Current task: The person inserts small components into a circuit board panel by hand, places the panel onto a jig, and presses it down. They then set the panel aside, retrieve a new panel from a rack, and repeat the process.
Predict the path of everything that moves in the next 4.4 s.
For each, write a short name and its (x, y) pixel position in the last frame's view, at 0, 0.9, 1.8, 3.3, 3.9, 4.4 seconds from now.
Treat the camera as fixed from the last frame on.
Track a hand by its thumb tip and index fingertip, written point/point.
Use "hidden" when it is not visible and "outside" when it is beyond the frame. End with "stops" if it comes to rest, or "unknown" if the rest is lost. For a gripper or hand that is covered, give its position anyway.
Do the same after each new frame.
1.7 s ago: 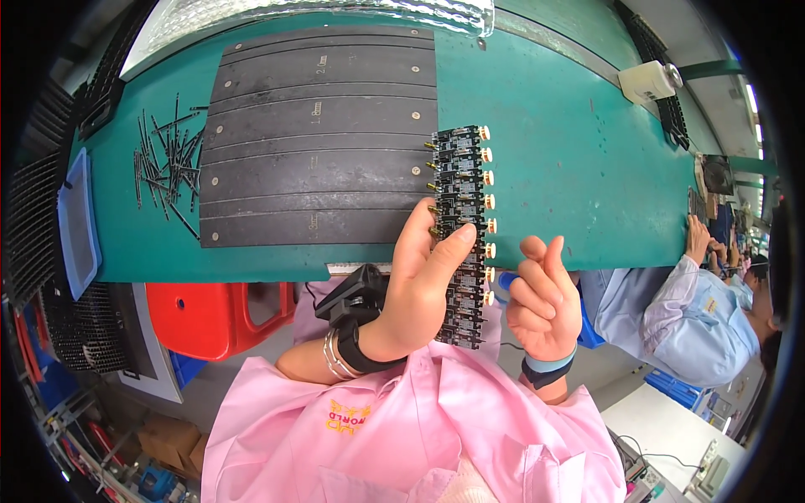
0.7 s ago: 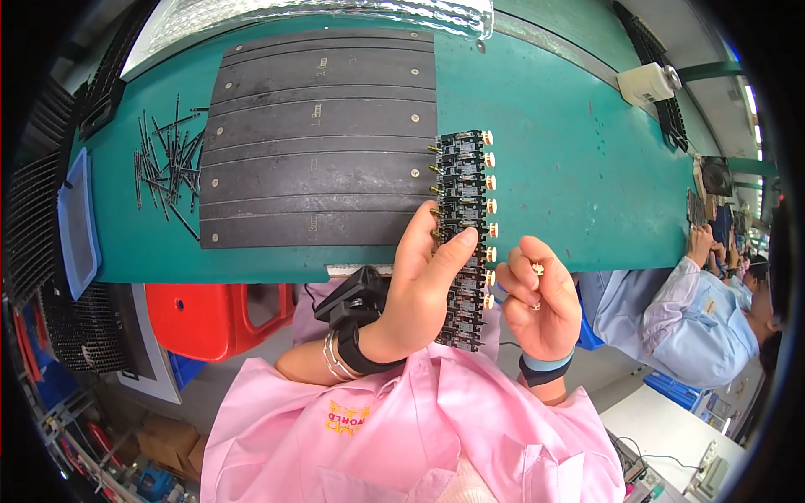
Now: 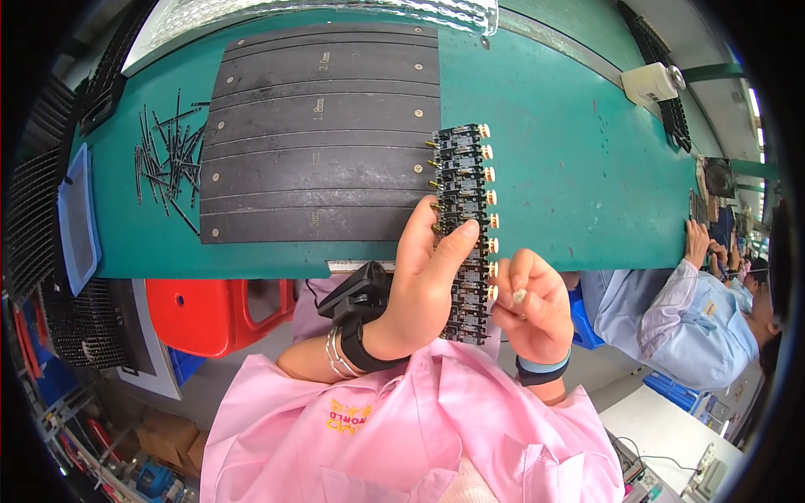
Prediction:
narrow circuit board strip with round components: (464, 233) (464, 234) hidden (457, 222) stops
small round component: (518, 296) (494, 312) (496, 310) (491, 301) stops
small round component: hidden hidden hidden (521, 299) (498, 315) (496, 317)
right hand: (534, 299)/(520, 287) (489, 327)/(502, 305) (493, 320)/(506, 308) (551, 292)/(517, 287) (483, 336)/(506, 304) (477, 335)/(509, 309)

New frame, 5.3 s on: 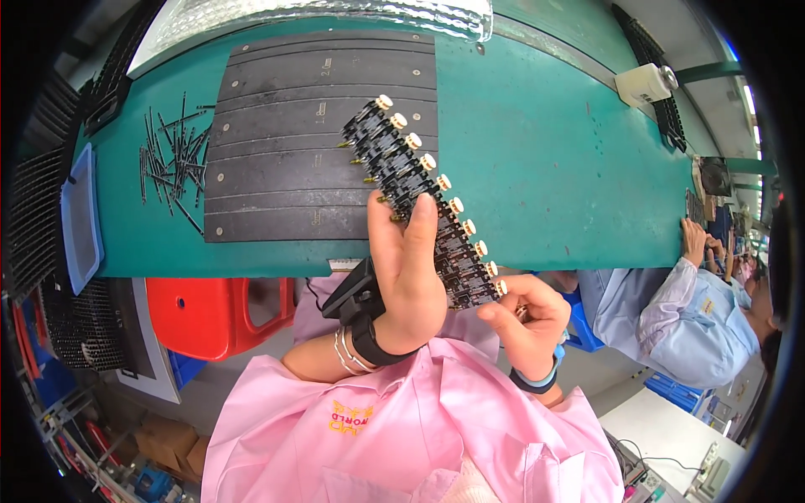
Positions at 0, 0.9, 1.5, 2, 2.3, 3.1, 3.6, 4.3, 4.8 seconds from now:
narrow circuit board strip with round components: (423, 204) (630, 117) (620, 111) (631, 107) stops
handful of small round components: (521, 312) hidden hidden hidden hidden (360, 166) hidden hidden (504, 61)
left hand: (423, 200)/(427, 187) (333, 225)/(338, 207) (219, 192)/(222, 183) (228, 181)/(236, 171) (365, 149)/(403, 126) (339, 118)/(356, 142) (541, 119)/(532, 97) (216, 7)/(218, 14) (170, 43)/(175, 50)
right hand: (485, 305)/(497, 292) (653, 158)/(653, 158) (647, 143)/(648, 146) (677, 134)/(668, 129) (396, 121)/(364, 128) (503, 104)/(445, 90) (501, 81)/(480, 73) (493, 51)/(505, 62) (528, 84)/(530, 76)

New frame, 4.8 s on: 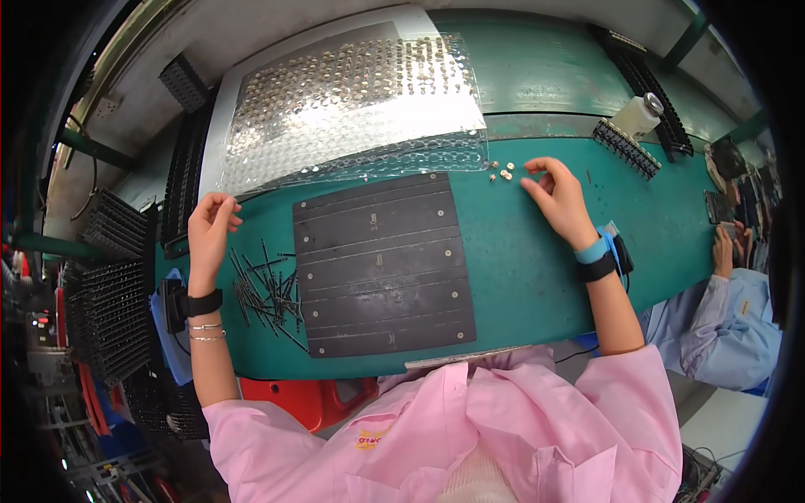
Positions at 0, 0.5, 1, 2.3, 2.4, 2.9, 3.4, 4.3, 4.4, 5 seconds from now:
black circuit board panel: (184, 83) (184, 83) (184, 83) (159, 82) (153, 89) (226, 267) (255, 301) (393, 222) (396, 219) (392, 226)
left hand: (229, 199)/(235, 202) (218, 202)/(226, 207) (163, 172)/(162, 181) (165, 74)/(146, 86) (156, 82)/(144, 89) (242, 261)/(210, 211) (277, 301)/(225, 264) (382, 263)/(345, 210) (387, 259)/(356, 223) (385, 259)/(363, 254)
right hand: (529, 178)/(529, 168) (481, 197)/(484, 187) (494, 219)/(495, 198) (499, 331)/(502, 310) (497, 332)/(499, 312) (511, 307)/(511, 285) (543, 328)/(544, 306) (416, 234)/(420, 219) (418, 232)/(422, 216) (424, 244)/(431, 227)

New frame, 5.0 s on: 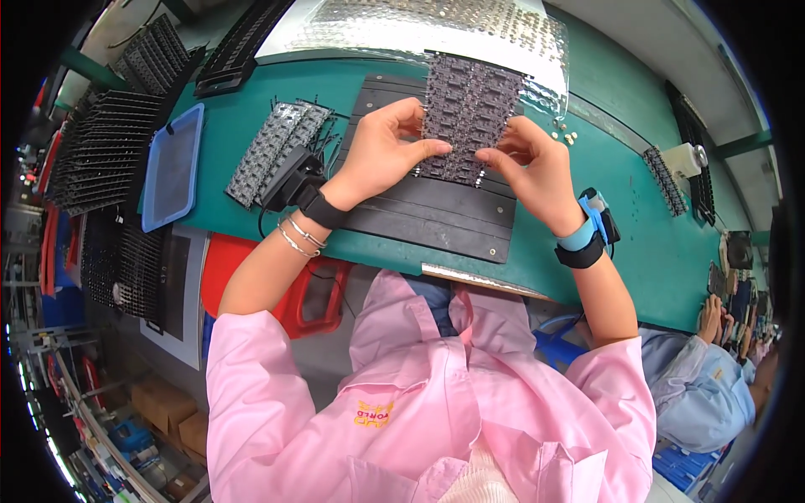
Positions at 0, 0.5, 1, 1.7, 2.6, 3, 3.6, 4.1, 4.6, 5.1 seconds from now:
black circuit board panel: (468, 119) (471, 118) (441, 239) (438, 246) (451, 110) (410, 117) (363, 133) (478, 120) (450, 248) (391, 90)
thin black board edge strip: hidden hidden hidden hidden hidden (467, 186) (464, 170) (463, 165) (463, 159) (462, 154)
left hand: (448, 146)/(428, 133) (449, 162)/(439, 147) (416, 197)/(430, 185) (417, 206)/(426, 194) (428, 164)/(427, 149) (431, 184)/(429, 162) (426, 190)/(406, 179) (435, 168)/(428, 154) (422, 202)/(435, 190) (435, 169)/(433, 150)
right hand: (490, 150)/(503, 137) (485, 168)/(500, 163) (478, 211)/(475, 201) (481, 218)/(470, 195) (476, 168)/(484, 163) (465, 189)/(464, 191) (457, 185)/(461, 186) (476, 178)/(488, 168) (485, 222)/(477, 204) (483, 182)/(482, 170)

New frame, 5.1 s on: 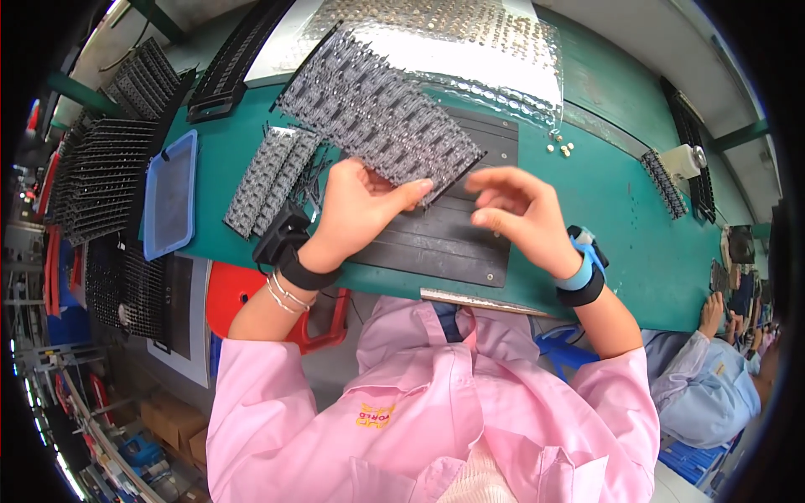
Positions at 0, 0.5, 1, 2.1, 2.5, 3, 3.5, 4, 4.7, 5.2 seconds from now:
black circuit board panel: (380, 117) (297, 196) (212, 220) (461, 148) (468, 146) (443, 268) (472, 149) (462, 141) (400, 170) (224, 225)
thin black board edge strip: (455, 179) (391, 225) (322, 207) hidden hidden hidden hidden hidden hidden hidden
thin black board edge strip: hidden hidden hidden hidden hidden hidden hidden (450, 209) (478, 243) (335, 203)
left hand: (428, 196)/(426, 176) (359, 234)/(364, 212) (270, 241)/(265, 225) (436, 190)/(432, 175) (441, 191)/(435, 174) (421, 225)/(430, 213) (434, 201)/(424, 186) (434, 195)/(415, 174) (441, 242)/(441, 213) (290, 263)/(278, 227)
right hand: (477, 206)/(476, 192) (394, 224)/(407, 229) (332, 177)/(344, 179) (476, 195)/(478, 179) (477, 197)/(483, 184) (484, 240)/(478, 229) (481, 208)/(489, 197) (472, 188)/(492, 191) (470, 258)/(461, 239) (354, 190)/(360, 198)

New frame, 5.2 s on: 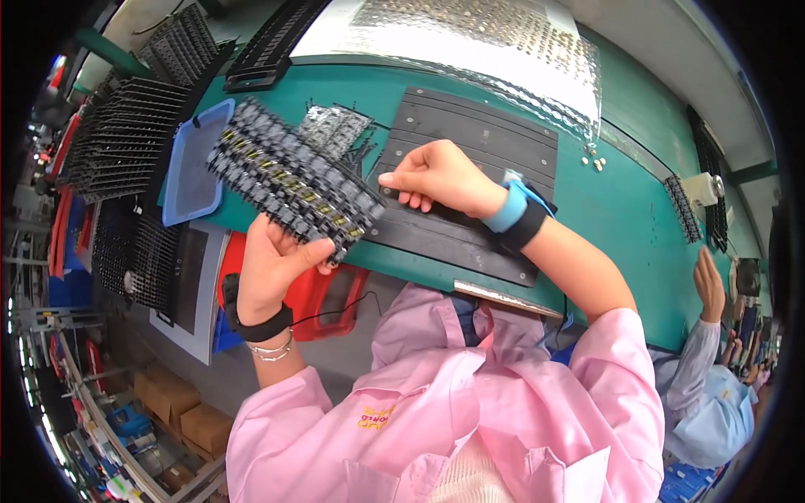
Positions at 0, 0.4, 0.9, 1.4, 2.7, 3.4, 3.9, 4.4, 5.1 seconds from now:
black circuit board panel: (296, 179) (427, 160) (617, 230) stops
black circuit board panel: (320, 126) (320, 126) (296, 135) (531, 147) (489, 271) (518, 123) (529, 148) (529, 163) (525, 181)
left hand: (334, 238)/(324, 201) (378, 234)/(377, 195) (311, 163)/(266, 121) (502, 179)/(478, 114) (458, 226)/(466, 219) (493, 174)/(474, 163) (511, 209)/(502, 187) (514, 219)/(510, 200) (517, 231)/(518, 216)
right hand: (401, 176)/(405, 185) (473, 203)/(459, 184) (622, 256)/(629, 241) (511, 194)/(524, 182) (514, 253)/(509, 235) (533, 183)/(539, 184) (527, 231)/(519, 244) (529, 249)/(524, 256) (527, 262)/(529, 273)

